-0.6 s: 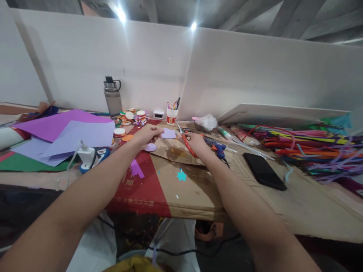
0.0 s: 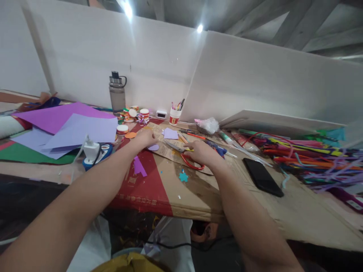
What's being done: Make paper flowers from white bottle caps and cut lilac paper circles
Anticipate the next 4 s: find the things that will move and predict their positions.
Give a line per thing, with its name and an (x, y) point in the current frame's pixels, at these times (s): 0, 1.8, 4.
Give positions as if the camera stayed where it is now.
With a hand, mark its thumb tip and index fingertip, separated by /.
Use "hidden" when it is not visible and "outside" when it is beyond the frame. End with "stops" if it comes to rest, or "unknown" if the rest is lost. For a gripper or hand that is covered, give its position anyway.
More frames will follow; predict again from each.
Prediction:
red-handled scissors: (185, 156) (185, 157) (182, 138)
small lilac paper square: (171, 134) (166, 129) (156, 119)
left hand: (157, 141)/(154, 142) (158, 129)/(156, 129) (159, 116)/(157, 116)
right hand: (185, 152)/(182, 147) (170, 129)/(171, 130) (172, 138)/(177, 128)

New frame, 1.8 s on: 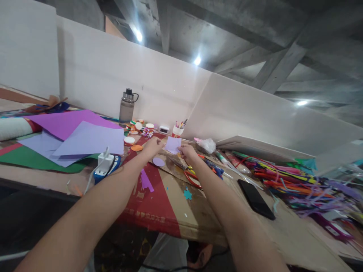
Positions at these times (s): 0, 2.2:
red-handled scissors: (188, 174) (189, 155)
small lilac paper square: (173, 145) (168, 135)
left hand: (166, 144)/(163, 144) (171, 134)/(168, 133)
right hand: (175, 145)/(175, 146) (182, 156)/(186, 146)

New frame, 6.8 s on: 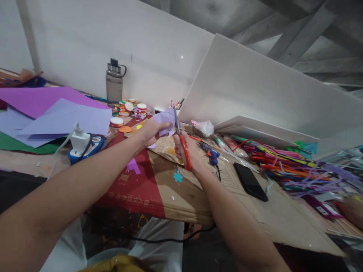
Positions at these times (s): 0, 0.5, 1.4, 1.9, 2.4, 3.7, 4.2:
small lilac paper square: (165, 121) (164, 121) (160, 120) (161, 123) (156, 123) (162, 119) (163, 119)
left hand: (174, 124)/(172, 118) (173, 123)/(171, 119) (168, 121)/(168, 117) (168, 126)/(169, 123) (164, 126)/(164, 122) (172, 120)/(168, 120) (171, 121)/(169, 119)

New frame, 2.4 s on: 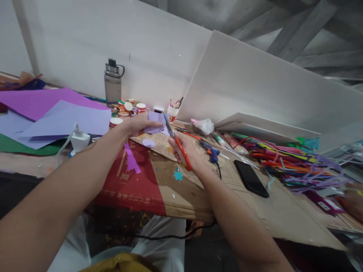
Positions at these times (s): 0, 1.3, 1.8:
small lilac paper square: (155, 122) (160, 118) (161, 118)
left hand: (163, 125)/(163, 121) (171, 119)/(166, 119) (170, 120)/(168, 118)

